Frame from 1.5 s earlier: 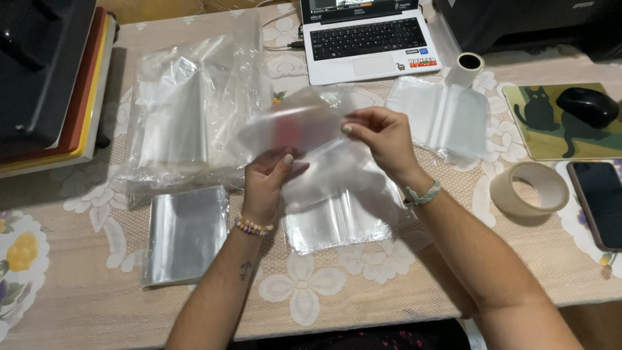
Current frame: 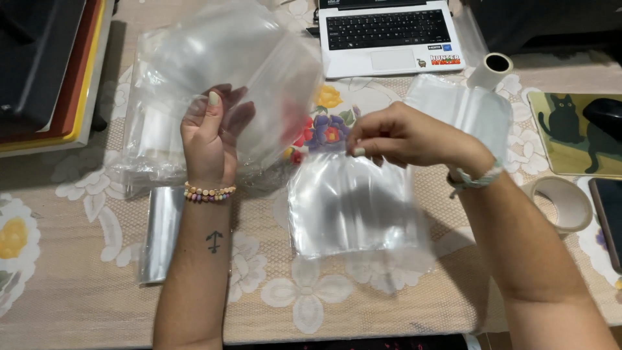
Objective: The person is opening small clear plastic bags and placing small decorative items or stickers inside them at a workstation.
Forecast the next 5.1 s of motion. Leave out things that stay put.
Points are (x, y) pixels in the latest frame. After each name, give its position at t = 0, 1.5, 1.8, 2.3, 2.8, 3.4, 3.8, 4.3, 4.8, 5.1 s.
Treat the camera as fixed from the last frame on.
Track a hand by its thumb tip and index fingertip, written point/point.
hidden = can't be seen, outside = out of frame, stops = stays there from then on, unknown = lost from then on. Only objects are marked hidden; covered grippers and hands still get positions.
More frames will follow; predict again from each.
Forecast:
bunch of clear plastic bags: (231, 83) (298, 102) (288, 102) (201, 68) (243, 82) (298, 101) (278, 91) (230, 70) (248, 75) (304, 96)
clear plastic bag: (360, 214) (350, 202) (350, 202) hidden hidden hidden hidden hidden hidden hidden
clear plastic bag: hidden hidden (367, 100) (366, 193) (349, 201) (349, 201) (349, 201) hidden hidden hidden
clear plastic bag: hidden hidden hidden hidden hidden hidden (368, 95) (367, 207) (352, 202) (352, 202)
left hand: (213, 92)/(224, 88) (285, 121)/(289, 114) (271, 116)/(279, 110) (186, 89)/(197, 83) (235, 100)/(243, 96) (296, 119)/(296, 113) (272, 113)/(280, 107) (209, 91)/(220, 84) (224, 95)/(235, 88) (277, 110)/(288, 108)
right hand: (354, 151)/(354, 155) (365, 96)/(374, 87) (415, 69)/(413, 65) (363, 129)/(361, 123) (353, 107)/(353, 98) (356, 98)/(365, 92) (429, 66)/(426, 63) (357, 137)/(354, 133) (343, 145)/(349, 136) (348, 107)/(366, 83)

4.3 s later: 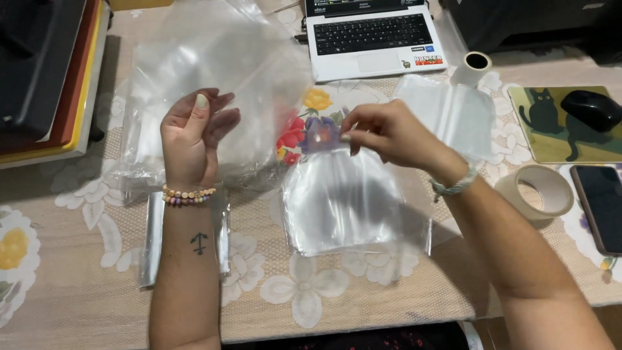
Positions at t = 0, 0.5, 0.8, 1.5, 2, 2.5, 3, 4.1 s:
bunch of clear plastic bags: (222, 78) (239, 81) (293, 99) (299, 104) (279, 103) (187, 81) (201, 81) (310, 103)
clear plastic bag: (358, 202) (344, 199) (344, 199) (344, 199) (344, 199) hidden hidden hidden
clear plastic bag: hidden hidden hidden hidden (337, 103) (349, 199) (340, 195) (346, 196)
left hand: (203, 97)/(212, 91) (217, 101)/(228, 94) (268, 114)/(279, 112) (277, 116)/(285, 112) (263, 114)/(278, 112) (163, 91)/(185, 83) (179, 92)/(199, 87) (264, 114)/(274, 112)
right hand: (346, 137)/(343, 133) (334, 147)/(340, 137) (336, 108)/(351, 85) (361, 84)/(370, 79) (384, 74)/(381, 70) (342, 153)/(341, 151) (328, 142)/(327, 139) (363, 85)/(364, 82)

